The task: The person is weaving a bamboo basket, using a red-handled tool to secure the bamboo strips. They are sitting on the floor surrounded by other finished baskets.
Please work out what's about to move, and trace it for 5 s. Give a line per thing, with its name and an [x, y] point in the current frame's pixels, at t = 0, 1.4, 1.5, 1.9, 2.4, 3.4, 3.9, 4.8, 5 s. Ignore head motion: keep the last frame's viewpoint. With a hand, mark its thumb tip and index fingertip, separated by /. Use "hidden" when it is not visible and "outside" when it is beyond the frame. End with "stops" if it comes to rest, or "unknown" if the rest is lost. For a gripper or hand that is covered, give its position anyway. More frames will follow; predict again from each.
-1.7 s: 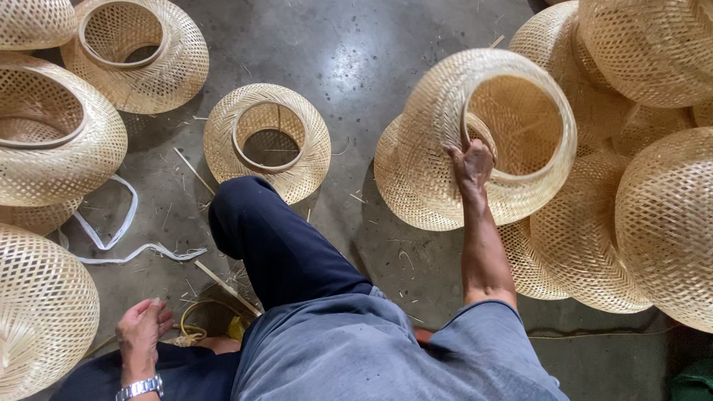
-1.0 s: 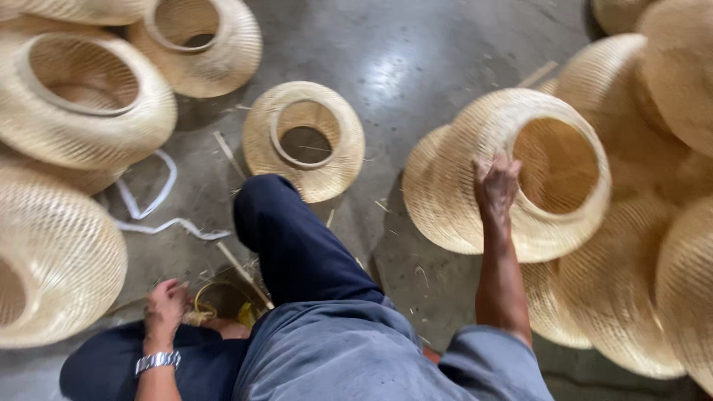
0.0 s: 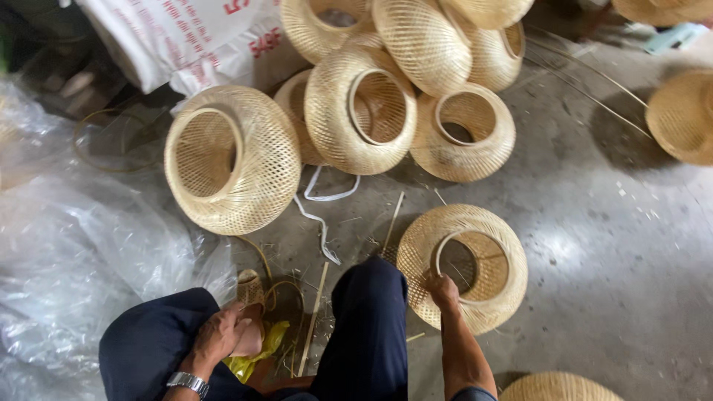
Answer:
small woven bamboo basket: [461, 268] [284, 33] [246, 34] [229, 45] [229, 45] hidden hidden hidden hidden
large woven bamboo basket: [232, 159] [232, 159] [232, 159] [211, 167] [217, 198] [146, 225] [115, 218] outside outside
red-handled tool: hidden hidden hidden [278, 284] [282, 293] [303, 318] [274, 264] [248, 270] [242, 261]
left hand: [250, 318]/[242, 302] [248, 259]/[238, 239] [242, 239]/[225, 217] [238, 191]/[220, 179] [235, 204]/[240, 187] [91, 208]/[95, 199] [67, 264]/[94, 288] outside outside
right hand: [420, 273]/[434, 269] [312, 112]/[311, 89] [300, 176]/[295, 160] [276, 275]/[267, 281] [273, 296]/[269, 302] [287, 298]/[280, 307] [252, 246]/[250, 227] [221, 277]/[225, 221] [217, 265]/[216, 223]

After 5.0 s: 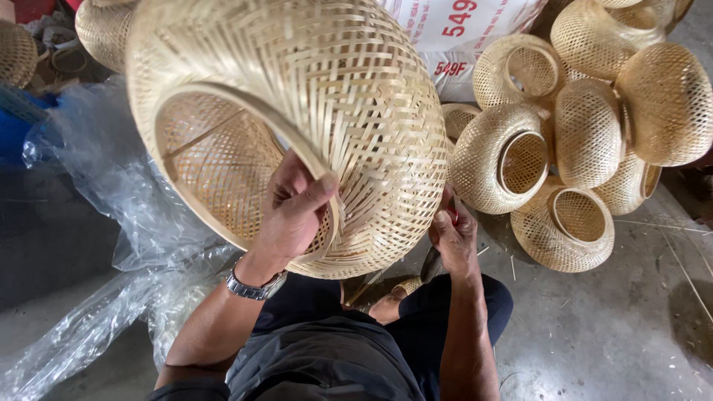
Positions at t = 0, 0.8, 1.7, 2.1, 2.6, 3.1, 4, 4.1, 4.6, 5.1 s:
large woven bamboo basket: [287, 131] [283, 129] [290, 139] [297, 145] [300, 145] [299, 144] [301, 149] [299, 148] [299, 150] [294, 147]
red-handled tool: [448, 221] [408, 299] [418, 248] [416, 252] [414, 252] [415, 253] [430, 276] [430, 276] [423, 254] [416, 263]
left hand: [334, 180]/[330, 166] [343, 168]/[343, 172] [373, 204]/[364, 179] [373, 208]/[367, 186] [370, 207]/[366, 205] [363, 203]/[360, 210] [354, 197]/[347, 208] [351, 193]/[348, 201] [354, 195]/[350, 208] [375, 197]/[362, 173]
right hand: [439, 212]/[437, 183] [422, 269]/[408, 270] [408, 223]/[412, 202] [413, 229]/[415, 206] [415, 229]/[413, 205] [415, 235]/[413, 207] [410, 243]/[421, 229] [408, 246]/[419, 232] [404, 219]/[406, 212] [392, 234]/[400, 222]

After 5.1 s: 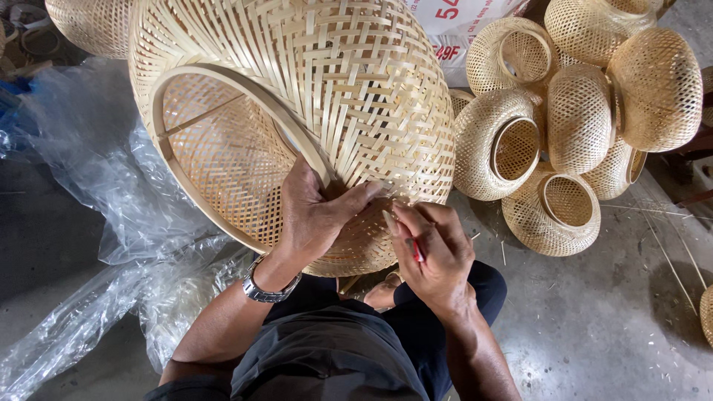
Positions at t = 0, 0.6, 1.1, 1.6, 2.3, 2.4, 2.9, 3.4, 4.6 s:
large woven bamboo basket: [292, 129] [294, 131] [311, 131] [304, 119] [283, 123] [280, 122] [272, 120] [268, 119] [244, 114]
red-handled tool: [417, 251] [429, 242] [470, 215] [451, 227] [452, 257] [429, 257] [408, 252] [412, 248] [417, 253]
left hand: [375, 183]/[361, 158] [333, 175]/[337, 180] [265, 116]/[313, 97] [336, 93]/[340, 65] [370, 182]/[334, 111] [374, 185]/[338, 115] [374, 190]/[333, 122] [374, 191]/[334, 119] [316, 104]/[273, 53]
right hand: [392, 221]/[400, 209] [407, 207]/[414, 199] [420, 222]/[468, 161] [409, 217]/[446, 175] [413, 250]/[426, 208] [401, 260]/[411, 204] [375, 254]/[402, 189] [389, 256]/[396, 188] [426, 233]/[406, 226]

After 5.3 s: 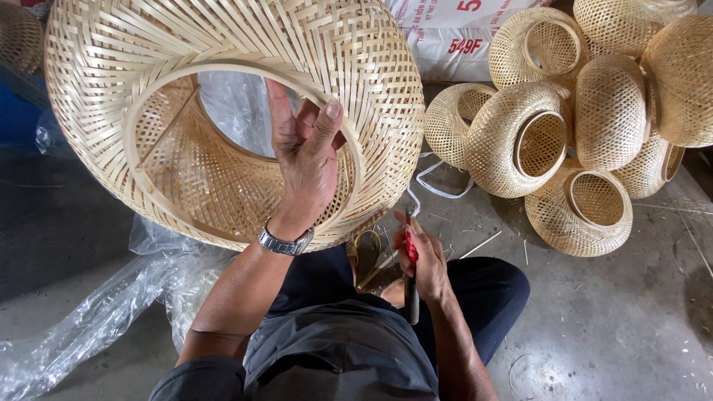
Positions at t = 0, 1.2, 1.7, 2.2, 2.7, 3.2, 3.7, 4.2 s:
large woven bamboo basket: [235, 114] [222, 115] [224, 121] [266, 126] [302, 136] [294, 138] stops
red-handled tool: [410, 247] [413, 243] [430, 219] [437, 220] [428, 237] [421, 231] stops
left hand: [333, 112]/[274, 70] [352, 167]/[304, 105] [365, 178]/[323, 119] [385, 194]/[353, 142] [394, 210]/[381, 156] [390, 218]/[383, 165] [395, 221]/[384, 168] [400, 222]/[388, 172]
right hand: [418, 223]/[398, 213] [413, 197]/[416, 178] [424, 216]/[424, 199] [428, 234]/[447, 194] [421, 248]/[435, 219] [422, 249]/[436, 218] [417, 254]/[433, 223] [422, 255]/[442, 227]

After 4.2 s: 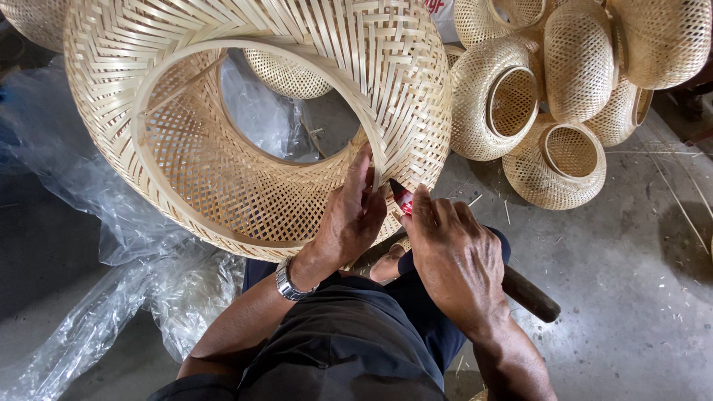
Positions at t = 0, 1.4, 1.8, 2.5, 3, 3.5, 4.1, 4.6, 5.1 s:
large woven bamboo basket: [258, 117] [235, 120] [234, 120] [234, 120] [235, 119] [234, 119] [233, 116] stops
red-handled tool: [405, 203] [393, 199] [393, 195] [391, 196] [391, 196] [388, 191] [411, 230] [393, 230] [393, 226]
left hand: [381, 192]/[363, 141] [373, 186]/[364, 145] [375, 187]/[364, 146] [375, 185]/[364, 147] [363, 181]/[359, 144] [363, 184]/[359, 148] [356, 176]/[349, 153] stops
right hand: [407, 223]/[424, 192] [398, 221]/[406, 184] [404, 224]/[411, 184] [394, 214]/[407, 184] [393, 214]/[404, 182] [391, 207]/[398, 176] [385, 237]/[396, 190] [361, 249]/[370, 175] [362, 249]/[371, 173]

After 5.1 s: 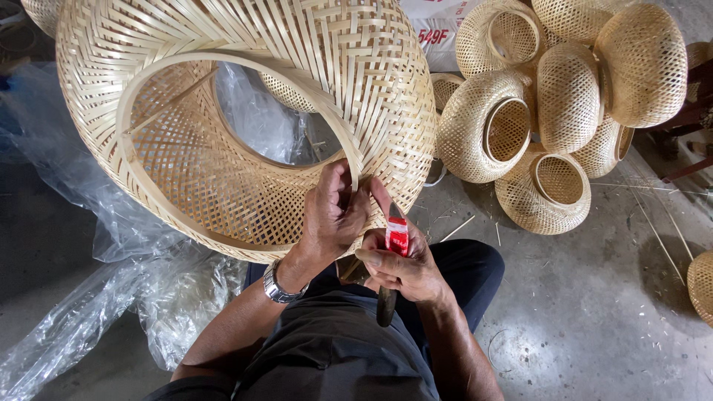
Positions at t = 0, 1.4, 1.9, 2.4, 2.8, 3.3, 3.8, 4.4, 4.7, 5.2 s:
large woven bamboo basket: [246, 120] [230, 116] [246, 118] [266, 114] [268, 111] [271, 113] [269, 117] [266, 115] stops
red-handled tool: [397, 236] [406, 229] [433, 210] [417, 204] [414, 203] [422, 188] [398, 191] [443, 190] [424, 207] [396, 207]
left hand: [362, 188]/[356, 162] [346, 157]/[331, 152] [347, 155]/[334, 157] [354, 152]/[352, 137] [346, 146]/[351, 145] [335, 155]/[339, 159] [340, 159]/[345, 161] [325, 150]/[327, 151] [319, 147]/[321, 145] [334, 161]/[339, 152]
right hand: [366, 256]/[377, 184] [378, 239]/[373, 207] [405, 205]/[423, 175] [394, 205]/[407, 175] [393, 203]/[403, 175] [387, 180]/[417, 148] [388, 185]/[407, 157] [409, 177]/[425, 157] [394, 188]/[404, 171] [365, 202]/[379, 166]

